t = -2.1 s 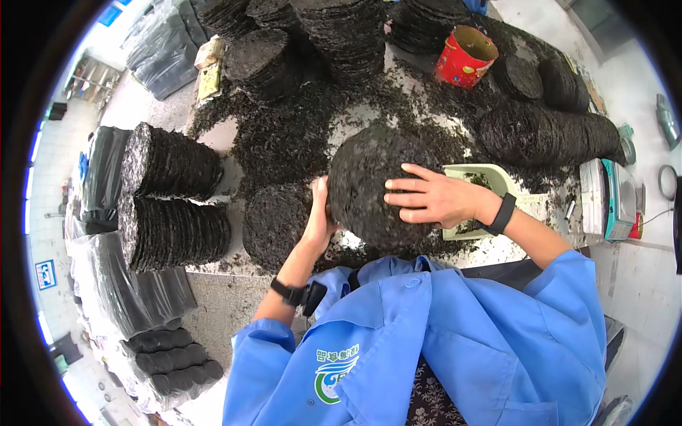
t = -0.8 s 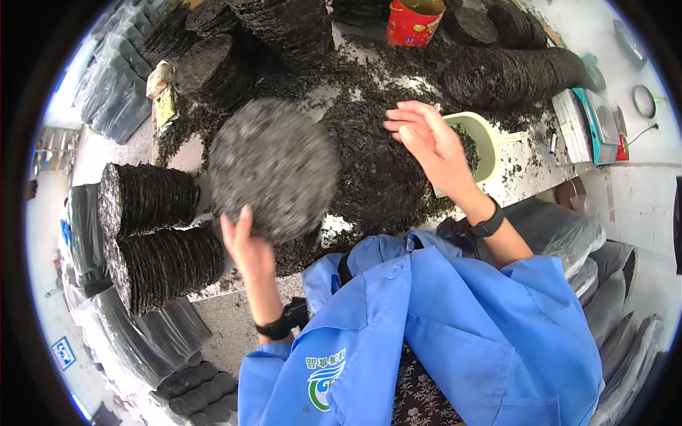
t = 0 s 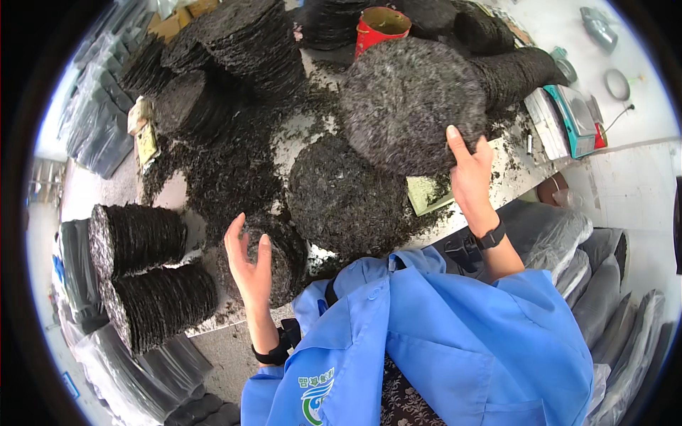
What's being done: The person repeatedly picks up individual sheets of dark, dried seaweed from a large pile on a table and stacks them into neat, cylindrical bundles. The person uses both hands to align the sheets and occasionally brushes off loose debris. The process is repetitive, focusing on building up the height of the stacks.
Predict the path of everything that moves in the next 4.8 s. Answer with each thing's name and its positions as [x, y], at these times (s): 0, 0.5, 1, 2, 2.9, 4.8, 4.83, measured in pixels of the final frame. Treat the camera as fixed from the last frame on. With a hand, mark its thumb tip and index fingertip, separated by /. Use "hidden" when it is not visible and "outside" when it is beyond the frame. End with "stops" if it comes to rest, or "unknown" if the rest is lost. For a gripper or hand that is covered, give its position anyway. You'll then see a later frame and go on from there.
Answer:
round dried seaweed sheet: [412, 106] [242, 240] [253, 264] hidden hidden hidden hidden
round dried seaweed sheet: [347, 194] [347, 194] [347, 194] [246, 273] stops
small teal scrap of debris: hidden hidden hidden [369, 170] [388, 154] hidden hidden
left hand: [263, 235]/[243, 213] [221, 274]/[210, 259] [238, 256]/[224, 241] [217, 291]/[197, 285] [329, 233]/[337, 215] [319, 228]/[287, 200] [312, 228]/[280, 202]
right hand: [452, 131]/[449, 123] [366, 249]/[361, 189] [376, 238]/[365, 203] [369, 256]/[354, 206] [397, 155]/[394, 157] [378, 241]/[368, 206] [379, 241]/[369, 207]

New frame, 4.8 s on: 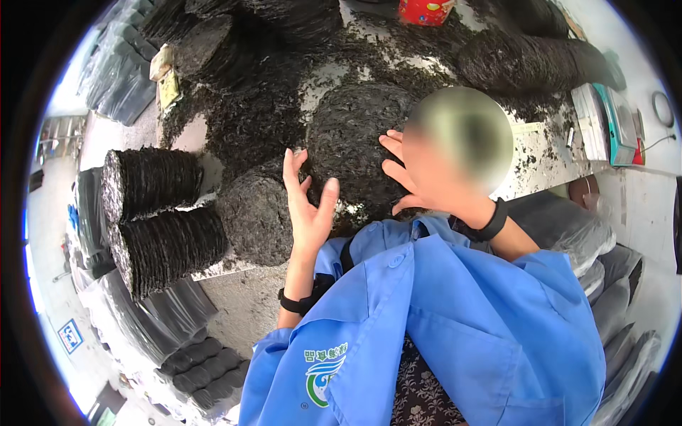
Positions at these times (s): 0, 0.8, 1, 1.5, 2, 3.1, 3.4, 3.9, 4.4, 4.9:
round dried seaweed sheet: [364, 145] [330, 138] [269, 201] [265, 217] [265, 217] hidden hidden hidden hidden hidden
round dried seaweed sheet: hidden hidden [364, 145] [387, 105] [323, 144] [237, 224] hidden hidden hidden hidden
round dried seaweed sheet: hidden hidden hidden [359, 148] hidden [321, 146] [249, 219] [250, 223] [250, 223] hidden
round dried seaweed sheet: hidden hidden hidden hidden hidden hidden [364, 143] [367, 130] [337, 142] [260, 223]
left hand: [329, 180]/[297, 149] [291, 181]/[270, 166] [242, 229]/[226, 215] [245, 215]/[226, 200] [283, 184]/[263, 167] [282, 185]/[258, 169] [221, 243]/[201, 230] [278, 231]/[261, 207] [292, 192]/[271, 172] [244, 228]/[223, 211]
right hand: [401, 204]/[394, 165] [394, 143]/[394, 124] [389, 207]/[381, 141] [438, 146]/[435, 119] [376, 164]/[375, 133] [380, 149]/[372, 137] [390, 206]/[383, 149] [423, 161]/[407, 136] [382, 151]/[377, 135] [392, 198]/[378, 157]

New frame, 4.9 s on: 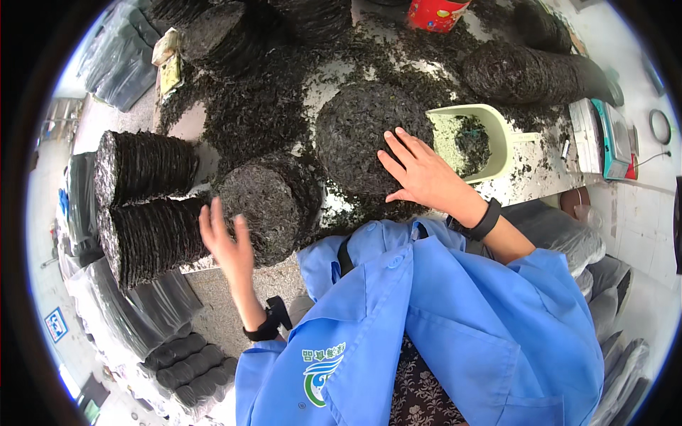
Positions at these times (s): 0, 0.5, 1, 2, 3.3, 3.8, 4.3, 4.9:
round dried seaweed sheet: [373, 138] [419, 88] [251, 215] [237, 215] hidden hidden hidden hidden
round dried seaweed sheet: hidden [368, 144] [368, 144] [328, 144] [251, 215] [251, 215] [251, 215] hidden
round dried seaweed sheet: hidden hidden hidden hidden [363, 160] [374, 178] [351, 155] [277, 175]
left hand: [240, 219]/[219, 200] [271, 196]/[254, 175] [220, 236]/[203, 221] [285, 180]/[264, 161] [330, 180]/[329, 156] [350, 189]/[355, 163] [303, 166]/[301, 141] [237, 201]/[231, 190]
right hand: [394, 197]/[383, 154] [463, 113]/[457, 101] [392, 204]/[383, 146] [397, 143]/[385, 132] [366, 182]/[363, 151] [368, 159]/[367, 150] [458, 140]/[472, 130] [373, 154]/[375, 133]

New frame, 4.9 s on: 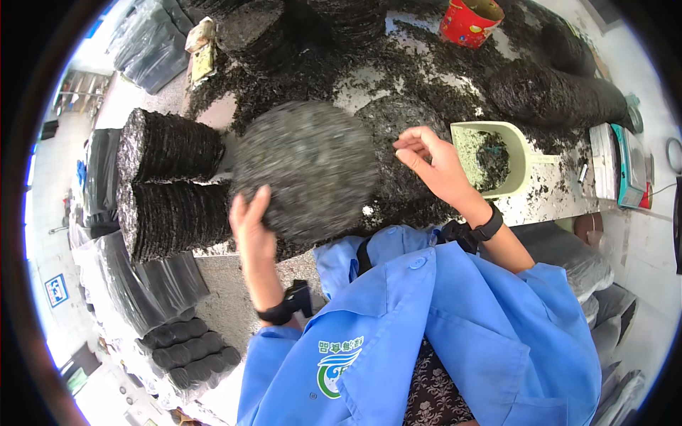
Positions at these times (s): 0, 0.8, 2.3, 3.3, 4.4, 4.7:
round dried seaweed sheet: [305, 170] [262, 202] hidden hidden hidden hidden
round dried seaweed sheet: [399, 147] [454, 103] [242, 208] hidden hidden hidden
round dried seaweed sheet: hidden [390, 155] [339, 156] [268, 208] stops
round dried seaweed sheet: hidden hidden hidden [443, 100] [384, 172] [383, 172]
left hand: [263, 190]/[258, 179] [275, 191]/[266, 176] [293, 186]/[263, 168] [284, 192]/[274, 172] [349, 216]/[349, 173] [342, 214]/[346, 172]
right hand: [399, 160]/[403, 140] [492, 127]/[489, 116] [407, 154]/[399, 147] [490, 119]/[482, 111] [392, 179]/[396, 171] [404, 169]/[401, 162]

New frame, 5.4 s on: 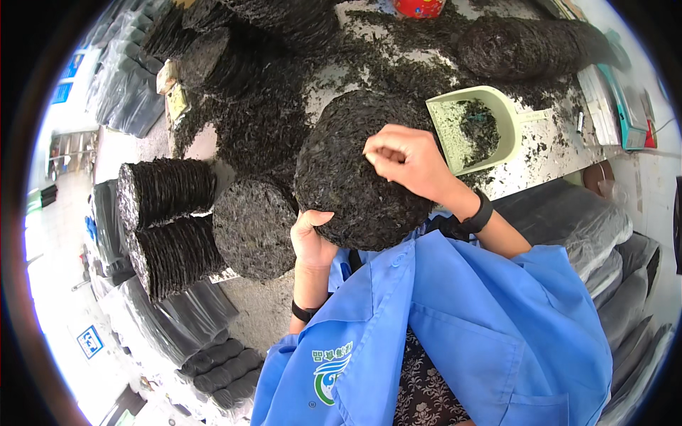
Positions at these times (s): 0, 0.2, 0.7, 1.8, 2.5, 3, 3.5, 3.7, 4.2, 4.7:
round dried seaweed sheet: [362, 173] [363, 173] [355, 171] [252, 222] hidden hidden hidden hidden hidden hidden
round dried seaweed sheet: hidden hidden hidden [359, 130] [235, 225] [230, 234] [230, 234] hidden hidden hidden
round dried seaweed sheet: hidden hidden hidden hidden [364, 140] [361, 130] [326, 130] [242, 211] [234, 232] [234, 232]
round dried seaweed sheet: hidden hidden hidden hidden hidden hidden hidden [362, 139] [360, 124] [315, 149]
left hand: [322, 215]/[328, 179] [327, 215]/[328, 178] [310, 213]/[315, 182] [284, 252]/[268, 230] [223, 251]/[201, 243] [269, 223]/[253, 204] [271, 212]/[238, 194] [222, 245]/[200, 236] [269, 221]/[254, 202] [264, 213]/[234, 196]
right hand: [372, 159]/[369, 152] [369, 174]/[367, 165] [459, 113]/[458, 106] [397, 159]/[382, 140] [375, 190]/[366, 139] [398, 163]/[382, 134] [378, 130]/[373, 119] [360, 189]/[347, 140] [404, 150]/[388, 123] [366, 139]/[361, 132]

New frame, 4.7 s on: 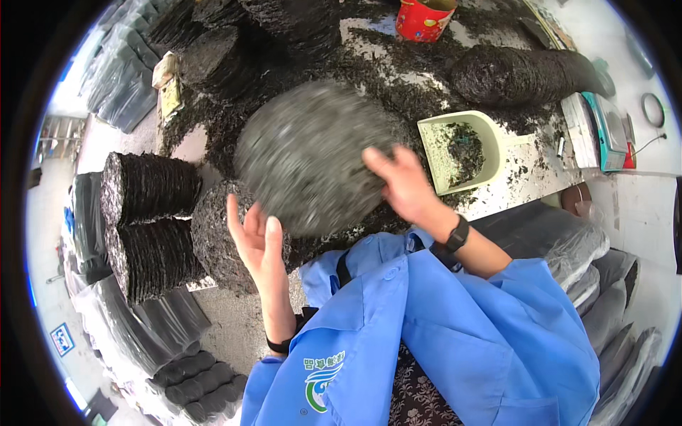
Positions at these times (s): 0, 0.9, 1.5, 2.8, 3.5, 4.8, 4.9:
round dried seaweed sheet: [318, 158] [233, 232] hidden hidden hidden hidden hidden
round dried seaweed sheet: hidden [419, 92] [254, 206] hidden hidden hidden hidden
round dried seaweed sheet: hidden [367, 152] [367, 152] [221, 238] [232, 222] hidden hidden
round dried seaweed sheet: hidden hidden hidden [364, 153] [435, 91] [216, 227] [218, 232]
left hand: [263, 217]/[232, 198] [247, 234]/[236, 212] [221, 243]/[197, 235] [195, 269]/[164, 257] [248, 230]/[230, 206] [185, 266]/[161, 253] [185, 266]/[160, 255]
right hand: [370, 153]/[362, 146] [460, 116]/[455, 113] [350, 184]/[344, 161] [369, 200]/[360, 155] [467, 115]/[463, 109] [370, 185]/[368, 152] [371, 188]/[368, 153]

